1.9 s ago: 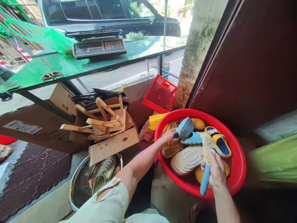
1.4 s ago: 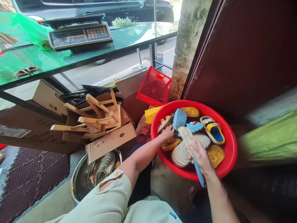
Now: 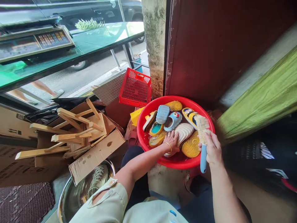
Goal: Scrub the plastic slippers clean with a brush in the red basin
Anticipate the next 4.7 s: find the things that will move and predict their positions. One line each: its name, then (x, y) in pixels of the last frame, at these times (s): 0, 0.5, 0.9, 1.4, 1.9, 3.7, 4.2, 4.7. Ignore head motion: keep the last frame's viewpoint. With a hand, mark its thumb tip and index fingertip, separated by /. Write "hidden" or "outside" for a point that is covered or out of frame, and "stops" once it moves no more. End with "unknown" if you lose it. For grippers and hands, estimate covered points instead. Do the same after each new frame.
scrub brush with blue handle: (203, 140) (190, 131) (186, 129) (186, 135) (191, 132) (184, 125) (196, 126) (186, 129)
white perforated clog: (181, 136) (170, 128) (170, 129) (171, 128) hidden (165, 131) (168, 130) (171, 129)
left hand: (180, 152)/(178, 133) (165, 130)/(172, 122) (165, 131)/(170, 123) (171, 142)/(168, 124) unknown
right hand: (204, 132)/(205, 130) (186, 135)/(193, 128) (183, 131)/(186, 124) (182, 131)/(187, 126) (187, 132)/(192, 127) (181, 132)/(185, 124) (194, 128)/(199, 123) (183, 132)/(187, 125)

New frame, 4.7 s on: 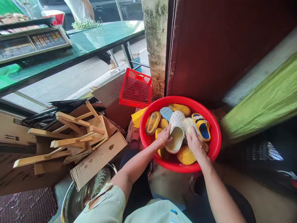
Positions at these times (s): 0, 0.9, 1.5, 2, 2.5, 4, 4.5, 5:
scrub brush with blue handle: (191, 131) (198, 130) (187, 139) (184, 138) (185, 136) (172, 143) (193, 132) (183, 135)
white perforated clog: (175, 131) (180, 129) (182, 126) stops
yellow slipper with teal insole: (161, 141) (161, 141) (168, 147) (167, 145) (166, 140) hidden (173, 130) (170, 138)
left hand: (172, 138)/(170, 125) (177, 137)/(175, 127) (166, 148)/(164, 133) (168, 142)/(159, 129) (167, 137)/(164, 131) unknown
right hand: (188, 135)/(192, 127) (196, 134)/(202, 127) (186, 141)/(186, 132) (183, 138)/(183, 132) (184, 137)/(184, 130) (173, 150)/(173, 138) (190, 131)/(197, 125) (181, 137)/(183, 129)

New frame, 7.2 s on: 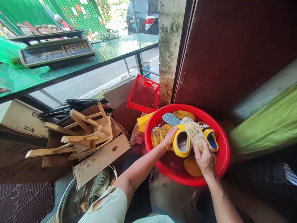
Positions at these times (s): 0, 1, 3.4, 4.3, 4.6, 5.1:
scrub brush with blue handle: (197, 140) (201, 141) (195, 138) (192, 141) (190, 148) (194, 153)
yellow slipper with teal insole: (182, 141) (185, 140) (178, 140) (170, 138) (173, 141) (166, 141)
left hand: (178, 128)/(179, 126) (165, 131)/(161, 129) (179, 128)/(179, 128) (178, 143)/(177, 129) (179, 147)/(175, 133) (179, 144)/(178, 127)
right hand: (195, 146)/(199, 137) (195, 148)/(204, 138) (195, 141)/(200, 134) (192, 145)/(194, 139) (187, 148)/(188, 143) (189, 152)/(188, 144)

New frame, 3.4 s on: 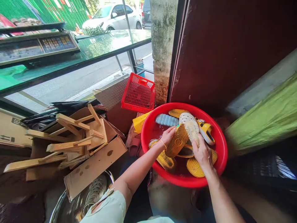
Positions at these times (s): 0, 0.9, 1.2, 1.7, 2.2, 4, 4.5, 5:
scrub brush with blue handle: (194, 138) (191, 140) (189, 147) (193, 152) (191, 151) (190, 145) (187, 151) (199, 144)
yellow slipper with teal insole: (177, 141) (168, 139) (171, 141) (165, 142) (168, 132) (175, 140) (175, 139) (172, 128)
left hand: (177, 128)/(177, 128) (177, 143)/(175, 128) (177, 147)/(172, 133) (178, 145)/(176, 126) (177, 143)/(182, 130) (170, 124)/(170, 128) (170, 126)/(172, 130) (165, 119)/(166, 121)
right hand: (194, 141)/(198, 133) (191, 144)/(193, 138) (186, 148)/(186, 142) (188, 152)/(187, 144) (185, 151)/(185, 143) (192, 151)/(192, 142) (181, 149)/(181, 141) (198, 150)/(200, 141)

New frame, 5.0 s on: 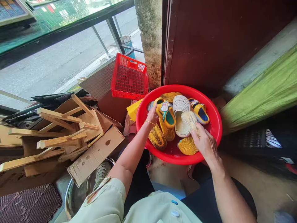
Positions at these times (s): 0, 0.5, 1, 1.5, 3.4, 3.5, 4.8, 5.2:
scrub brush with blue handle: (194, 126) (180, 131) (180, 132) hidden (176, 130) (176, 130) (191, 116) (197, 124)
yellow slipper with teal insole: (166, 113) (179, 136) stops
yellow slipper with blue insole: (157, 136) (157, 136) (160, 142) (159, 138) (162, 119) (163, 119) (176, 128) (165, 118)
left hand: (159, 103)/(160, 106) (159, 120)/(154, 117) (164, 131)/(159, 131) (160, 130)/(163, 126) (159, 104)/(165, 106) (159, 105)/(167, 107) (169, 112)/(177, 115) (157, 105)/(158, 105)
right hand: (193, 131)/(195, 123) (177, 134)/(177, 126) (177, 134)/(177, 126) unknown

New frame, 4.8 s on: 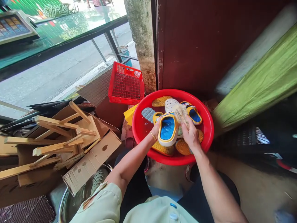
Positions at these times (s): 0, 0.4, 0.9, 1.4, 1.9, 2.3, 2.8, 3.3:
scrub brush with blue handle: (183, 118) (190, 125) (185, 129) (188, 125) (178, 126) (180, 128) (181, 123) (181, 116)
light blue child's slipper: (149, 115) (149, 115) (149, 115) (149, 115) (145, 113) (148, 117) (156, 107) (160, 116)
yellow slipper with blue insole: (168, 129) (158, 120) (159, 123) (163, 128) (160, 129) stops
left hand: (163, 115)/(171, 117) (151, 108)/(153, 109) (155, 115)/(155, 117) (159, 119)/(159, 117) (155, 118)/(152, 111) (153, 121)/(146, 114) (161, 121)/(154, 104) (168, 131)/(164, 111)
right hand: (182, 125)/(185, 116) (188, 127)/(191, 120) (182, 132)/(183, 125) (184, 129)/(187, 120) (177, 128)/(177, 119) (176, 129)/(178, 120) (179, 126)/(181, 117) (181, 121)/(184, 112)

